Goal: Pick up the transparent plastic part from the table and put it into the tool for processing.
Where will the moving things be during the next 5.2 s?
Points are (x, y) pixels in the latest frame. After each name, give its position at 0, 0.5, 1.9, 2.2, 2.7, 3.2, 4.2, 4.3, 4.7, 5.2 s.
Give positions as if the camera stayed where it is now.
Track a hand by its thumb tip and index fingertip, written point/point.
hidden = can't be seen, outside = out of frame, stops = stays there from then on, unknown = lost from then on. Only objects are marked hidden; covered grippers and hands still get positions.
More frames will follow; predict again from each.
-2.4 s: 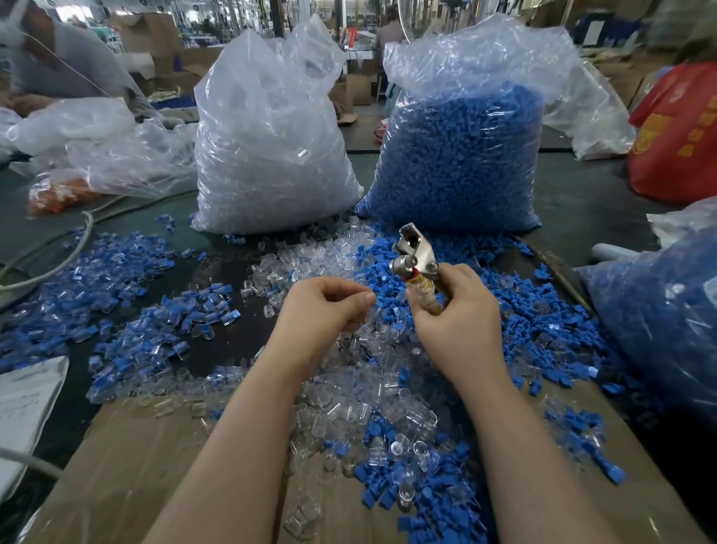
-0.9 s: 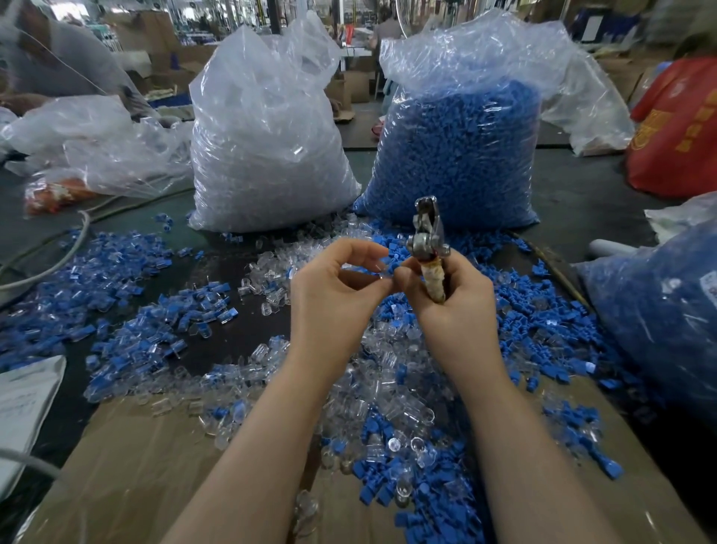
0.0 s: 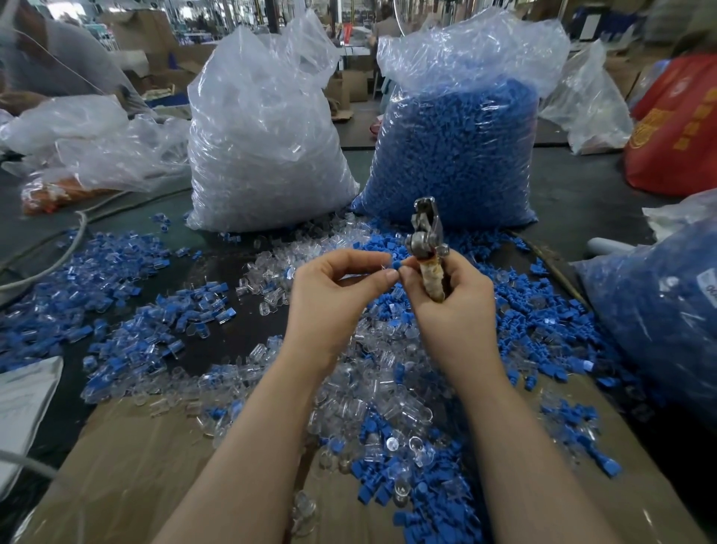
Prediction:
metal pliers: (429, 249) (423, 251) (396, 281) (392, 282) (417, 268) (433, 261) (414, 293) (421, 292) (420, 283) (396, 284)
small transparent plastic part: (391, 265) (383, 263) (368, 259) (366, 260) (178, 287) hidden hidden hidden hidden hidden
left hand: (396, 277)/(389, 260) (388, 274)/(384, 257) (368, 269)/(362, 239) (366, 270)/(362, 241) (176, 281)/(185, 278) (262, 240)/(269, 245) (359, 331)/(356, 328) (355, 328)/(353, 325) (390, 319)/(392, 307) (375, 304)/(373, 312)
right hand: (401, 268)/(405, 269) (400, 271)/(401, 272) (405, 311)/(394, 305) (401, 310)/(393, 304) (413, 297)/(416, 299) (422, 284)/(427, 291) (422, 309)/(432, 312) (428, 309)/(438, 310) (427, 301)/(436, 307) (397, 308)/(400, 308)

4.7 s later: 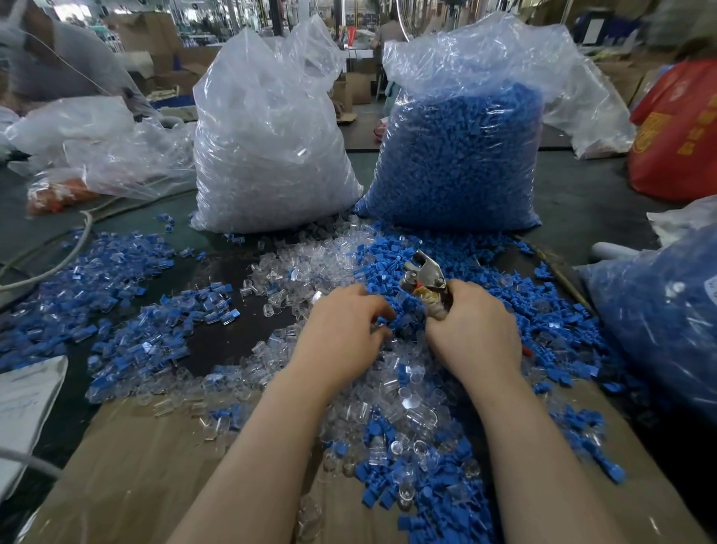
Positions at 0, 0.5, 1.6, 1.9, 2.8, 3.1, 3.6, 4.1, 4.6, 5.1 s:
metal pliers: (426, 286) (402, 287) (405, 280) (416, 270) (446, 251) (453, 248) (444, 250) (440, 251) stops
small transparent plastic part: hidden hidden hidden hidden (377, 261) (395, 269) (398, 270) (397, 262) (397, 268) (381, 259)
left hand: (395, 322)/(397, 310) (381, 306)/(378, 314) (352, 313)/(349, 311) (352, 292)/(354, 295) (392, 272)/(383, 253) (398, 269)/(400, 260) (402, 282)/(402, 261) (399, 277)/(402, 258) (405, 283)/(400, 262) (386, 272)/(382, 253)
right hand: (433, 305)/(441, 310) (403, 311)/(406, 311) (403, 300)/(405, 286) (404, 289)/(413, 289) (410, 267)/(417, 268) (413, 266)/(419, 261) (410, 266)/(416, 267) (409, 267)/(414, 268) (406, 272)/(409, 272) (414, 271)/(410, 268)

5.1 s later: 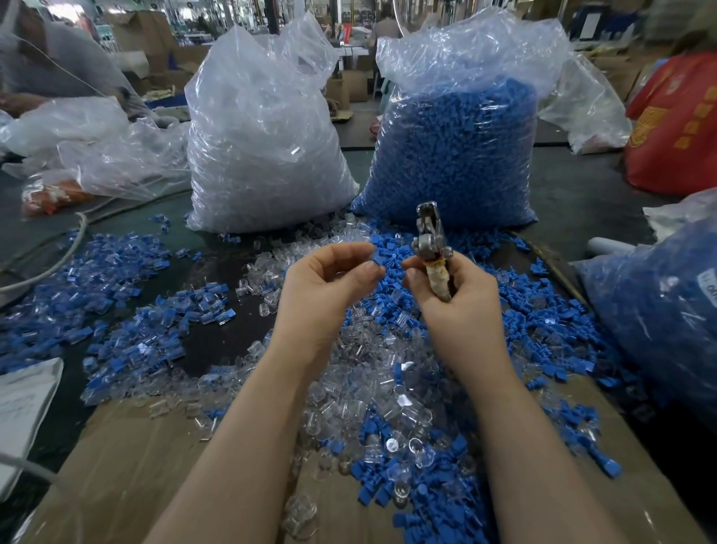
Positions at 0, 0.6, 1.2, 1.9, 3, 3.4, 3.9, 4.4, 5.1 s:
metal pliers: (432, 251) (424, 254) (401, 280) (399, 285) (426, 268) (428, 269) (423, 279) (422, 278) (414, 277)
left hand: (379, 270)/(375, 251) (382, 273)/(376, 252) (368, 268)/(357, 243) (370, 271)/(361, 244) (157, 299)/(175, 283) (350, 302)/(352, 294) (366, 309)/(375, 295) (370, 314)/(376, 298) (370, 298)/(368, 297)
right hand: (407, 269)/(403, 266) (398, 271)/(403, 277) (386, 302)/(392, 295) (401, 310)/(395, 301) (419, 290)/(428, 297) (420, 291)/(429, 295) (427, 298)/(435, 307) (424, 300)/(436, 308) (411, 299)/(419, 301)

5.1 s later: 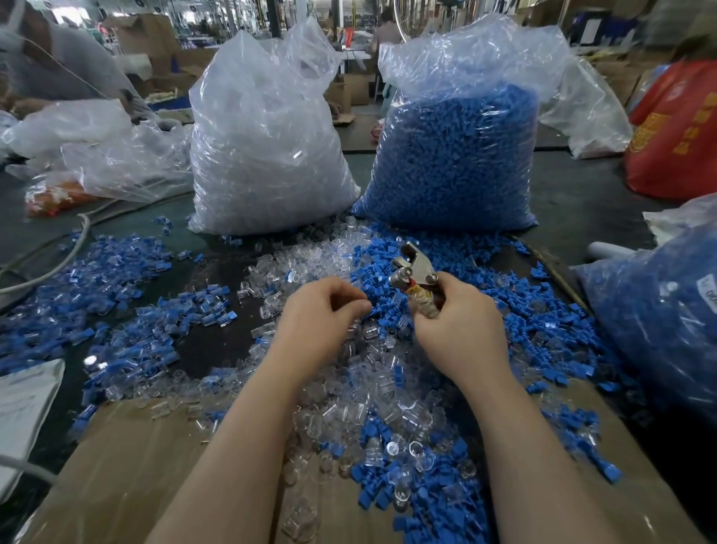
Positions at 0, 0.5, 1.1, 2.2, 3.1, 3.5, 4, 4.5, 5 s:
metal pliers: (416, 280) (413, 270) (420, 266) stops
left hand: (372, 301)/(370, 299) (379, 289)/(374, 276) (382, 292)/(384, 283) (378, 295)/(374, 282) (382, 294)/(387, 272) (395, 294)/(391, 274) (389, 290)/(385, 272) (385, 284)/(378, 263) (391, 285)/(387, 266)
right hand: (413, 302)/(421, 304) (385, 294)/(393, 285) (398, 282)/(405, 289) (397, 279)/(407, 290) (397, 280)/(404, 288) (396, 284)/(402, 287) (392, 284)/(397, 289) (393, 279)/(400, 285) (392, 278)/(399, 287)

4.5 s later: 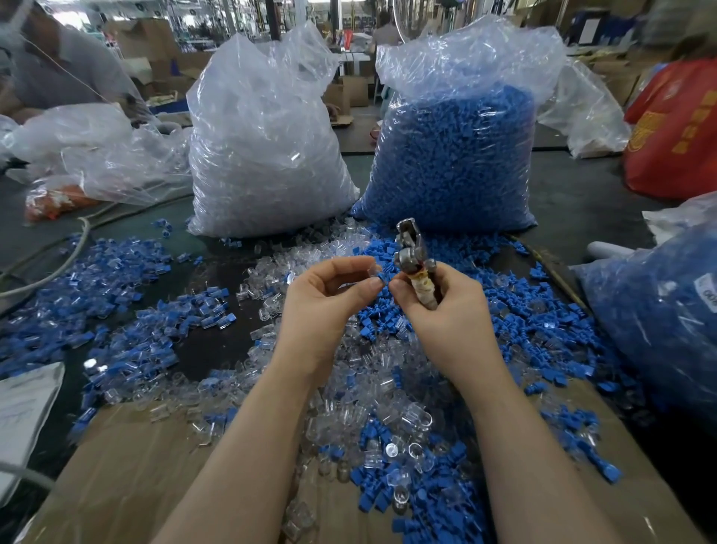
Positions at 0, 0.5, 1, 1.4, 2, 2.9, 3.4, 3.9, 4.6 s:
metal pliers: (414, 265) (414, 265) (416, 265) (415, 270) (398, 288) (396, 292) (421, 274) (430, 270) (422, 274)
small transparent plastic part: (375, 273) (384, 276) (386, 278) (369, 265) (370, 268) (372, 270) (209, 287) hidden hidden
left hand: (382, 286)/(375, 265) (388, 287)/(383, 268) (389, 289)/(385, 268) (371, 277)/(369, 260) (375, 280)/(366, 253) (373, 280)/(366, 250) (205, 278)/(213, 277) (169, 279)/(200, 273) (369, 326)/(381, 314)
right hand: (390, 280)/(397, 287) (389, 279)/(396, 289) (391, 279)/(398, 293) (393, 284)/(403, 294) (383, 309)/(389, 304) (404, 314)/(397, 309) (413, 299)/(417, 301) (421, 293)/(426, 300) (413, 297)/(425, 305)

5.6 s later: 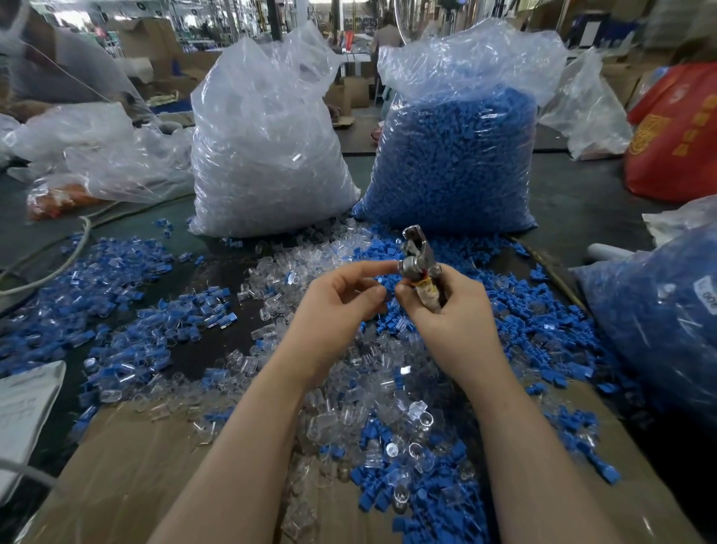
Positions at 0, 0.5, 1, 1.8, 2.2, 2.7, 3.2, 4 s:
metal pliers: (419, 269) (420, 267) (419, 270) (411, 276) (411, 276) (415, 274) (431, 263) (433, 260)
left hand: (383, 290)/(401, 265) (390, 297)/(392, 290) (370, 334)/(380, 327) (381, 294)/(392, 284) (377, 290)/(379, 276) (352, 331)/(372, 324) (373, 281)/(377, 261) (378, 282)/(383, 271)
right hand: (396, 287)/(403, 292) (397, 284)/(401, 288) (401, 286)/(414, 301) (393, 295)/(398, 294) (390, 293)/(396, 294) (396, 289)/(410, 301) (407, 276)/(416, 289) (402, 273)/(413, 287)

